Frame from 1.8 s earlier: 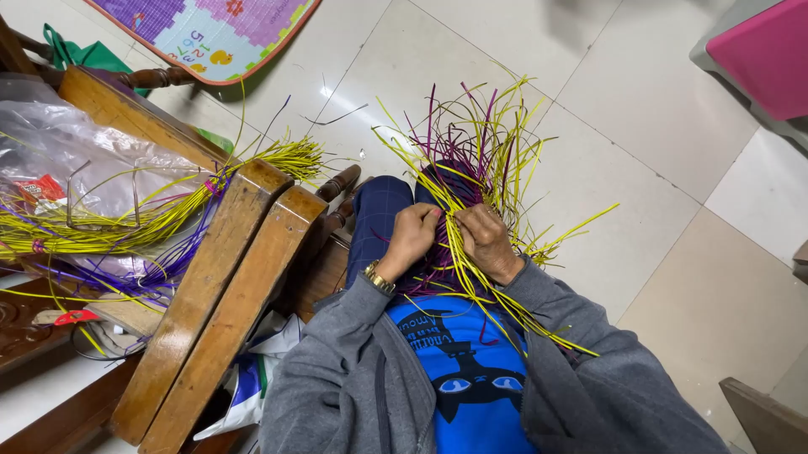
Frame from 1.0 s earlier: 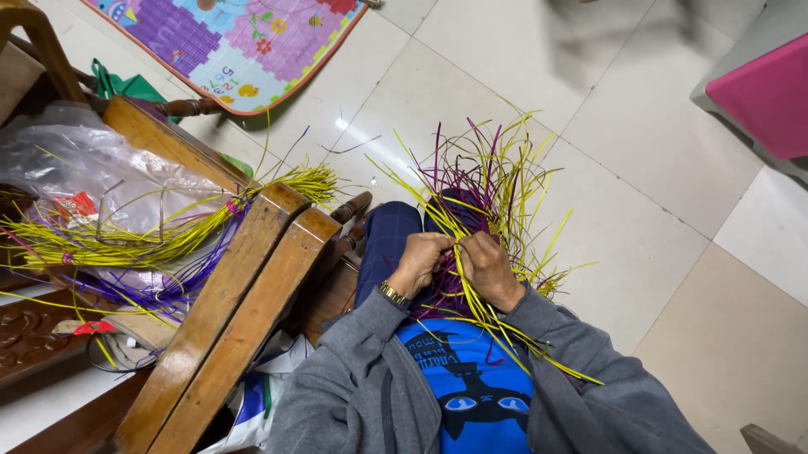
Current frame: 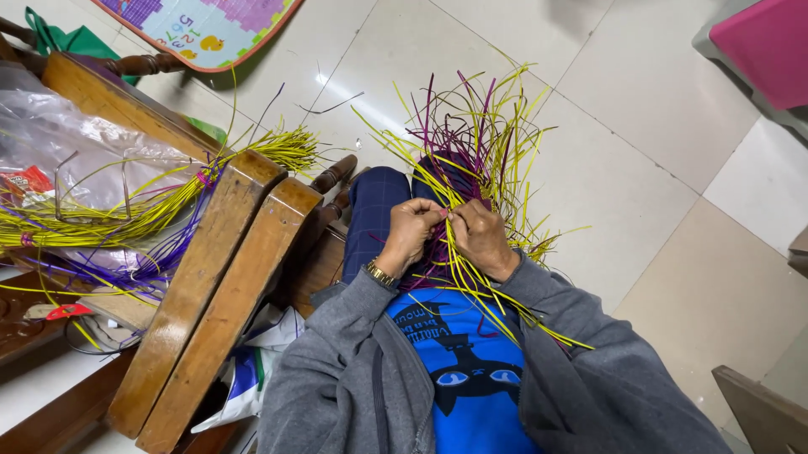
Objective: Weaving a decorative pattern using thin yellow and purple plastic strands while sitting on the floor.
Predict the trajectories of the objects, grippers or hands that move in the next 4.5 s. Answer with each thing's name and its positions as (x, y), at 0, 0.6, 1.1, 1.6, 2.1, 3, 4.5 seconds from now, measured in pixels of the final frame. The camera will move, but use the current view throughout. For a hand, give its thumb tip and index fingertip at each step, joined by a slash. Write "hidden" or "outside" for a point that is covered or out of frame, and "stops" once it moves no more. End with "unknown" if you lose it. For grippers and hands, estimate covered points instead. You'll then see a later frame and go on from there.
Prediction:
left hand: (444, 213)/(442, 210) (440, 217)/(447, 211) (441, 216)/(447, 212) (443, 217)/(445, 220) (441, 213)/(447, 217) (426, 207)/(430, 221) (440, 207)/(436, 207)
right hand: (455, 212)/(453, 214) (454, 215)/(442, 210) (460, 228)/(460, 226) (466, 185)/(455, 191) (446, 231)/(448, 227) (485, 220)/(449, 199) (457, 227)/(457, 217)

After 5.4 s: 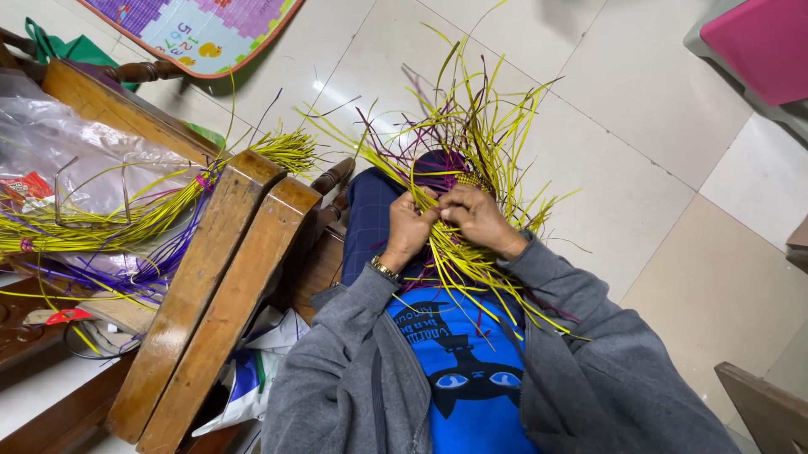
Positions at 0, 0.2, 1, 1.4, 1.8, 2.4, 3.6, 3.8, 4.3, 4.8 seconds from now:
left hand: (439, 208)/(435, 197) (443, 209)/(435, 198) (429, 184)/(427, 180) (395, 147)/(391, 144) (447, 209)/(434, 208) (444, 207)/(442, 206) (423, 210)/(415, 225) (463, 229)/(450, 217) (447, 215)/(435, 220) (338, 246)/(335, 245)
right hand: (444, 211)/(439, 211) (394, 259)/(390, 266) (429, 230)/(444, 196) (450, 208)/(444, 196) (456, 208)/(453, 195) (455, 207)/(448, 201) (446, 211)/(441, 211) (446, 212)/(441, 211) (445, 211)/(441, 210) (438, 212)/(439, 215)

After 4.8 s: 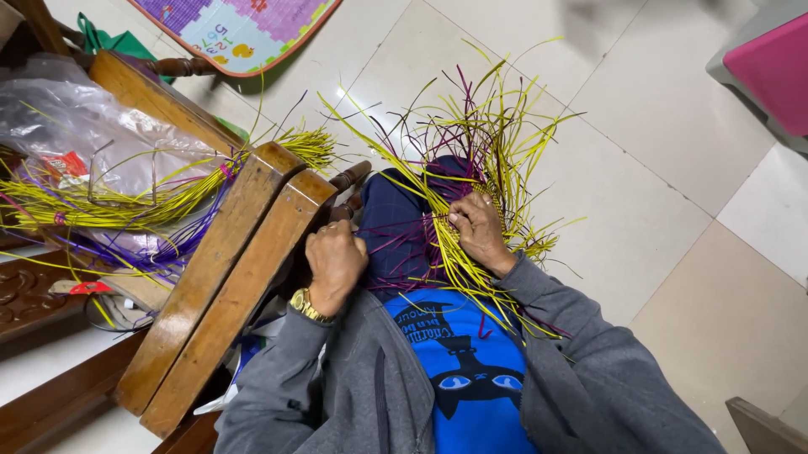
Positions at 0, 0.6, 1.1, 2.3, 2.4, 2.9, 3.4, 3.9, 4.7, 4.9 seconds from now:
left hand: (354, 238)/(351, 237) (429, 214)/(427, 214) (434, 219)/(434, 222) (441, 220)/(444, 223) (440, 222)/(444, 223) (439, 222)/(440, 223) (442, 224)/(443, 220) (439, 226)/(443, 227) (437, 225)/(439, 232) (437, 226)/(438, 235)
right hand: (453, 214)/(453, 218) (455, 217)/(455, 213) (450, 219)/(450, 213) (459, 245)/(459, 247) (465, 233)/(463, 239) (444, 222)/(438, 227) (438, 212)/(435, 204) (431, 279)/(437, 276) (450, 238)/(450, 238) (458, 242)/(454, 246)

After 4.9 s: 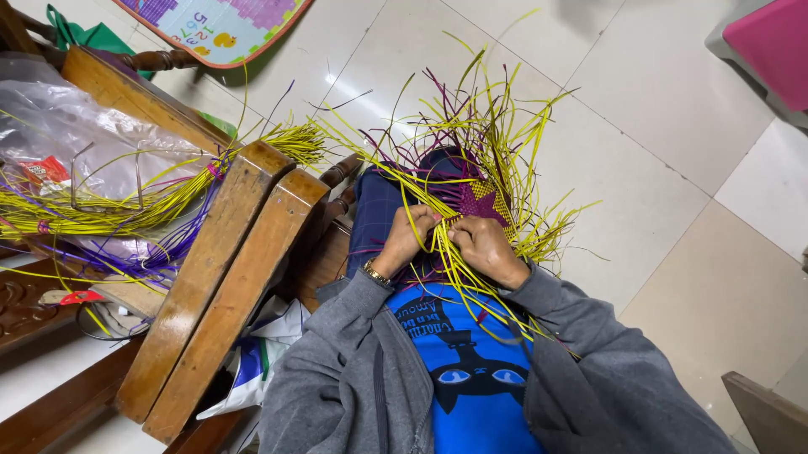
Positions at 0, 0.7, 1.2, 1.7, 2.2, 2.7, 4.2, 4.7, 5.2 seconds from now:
right hand: (456, 234)/(452, 238) (454, 238)/(453, 241) (456, 227)/(455, 228) (458, 225)/(451, 216) (445, 223)/(437, 223) (450, 211)/(443, 210) (441, 279)/(445, 281) (462, 238)/(466, 236) (464, 243)/(463, 244)

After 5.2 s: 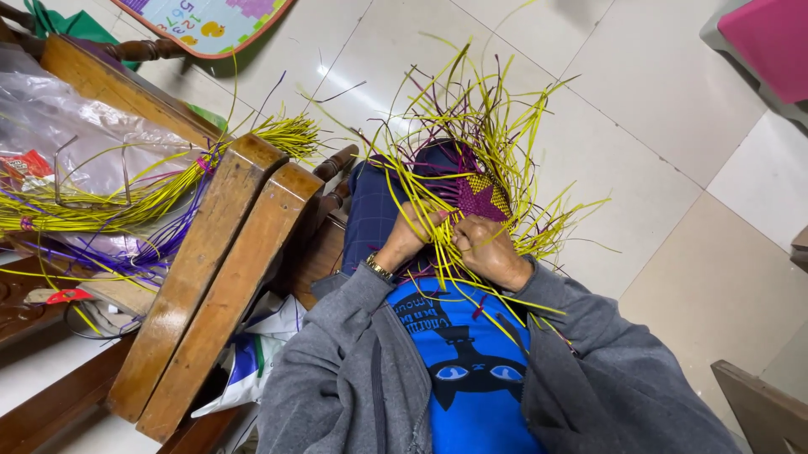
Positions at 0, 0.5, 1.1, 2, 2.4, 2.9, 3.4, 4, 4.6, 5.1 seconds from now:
right hand: (459, 237)/(458, 238) (438, 215)/(432, 221) (441, 247)/(439, 243) (458, 208)/(449, 213) (455, 202)/(444, 201) (445, 260)/(440, 261) (468, 228)/(462, 234) (456, 227)/(454, 239) (449, 221)/(450, 226) (437, 238)/(438, 245)

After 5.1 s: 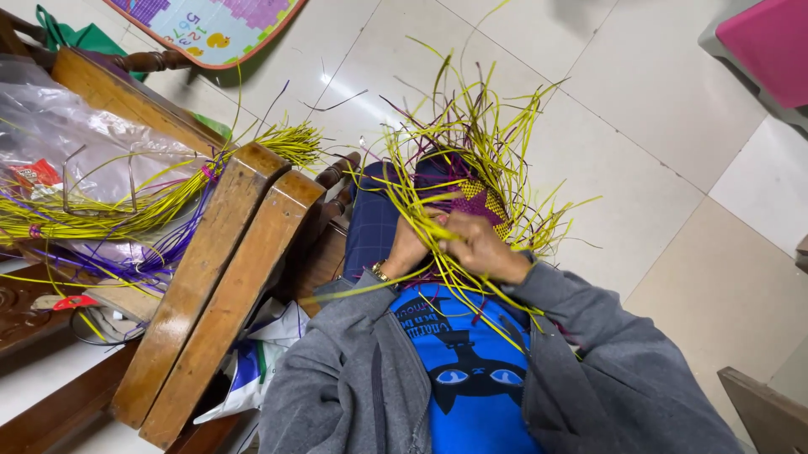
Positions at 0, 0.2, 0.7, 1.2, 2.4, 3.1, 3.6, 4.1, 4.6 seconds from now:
right hand: (440, 243)/(441, 249) (444, 286)/(448, 287) (464, 243)/(462, 245) (463, 210)/(460, 221) (448, 224)/(432, 218) (461, 208)/(455, 205) (457, 213)/(451, 212) (410, 274)/(408, 280) (458, 216)/(455, 203)

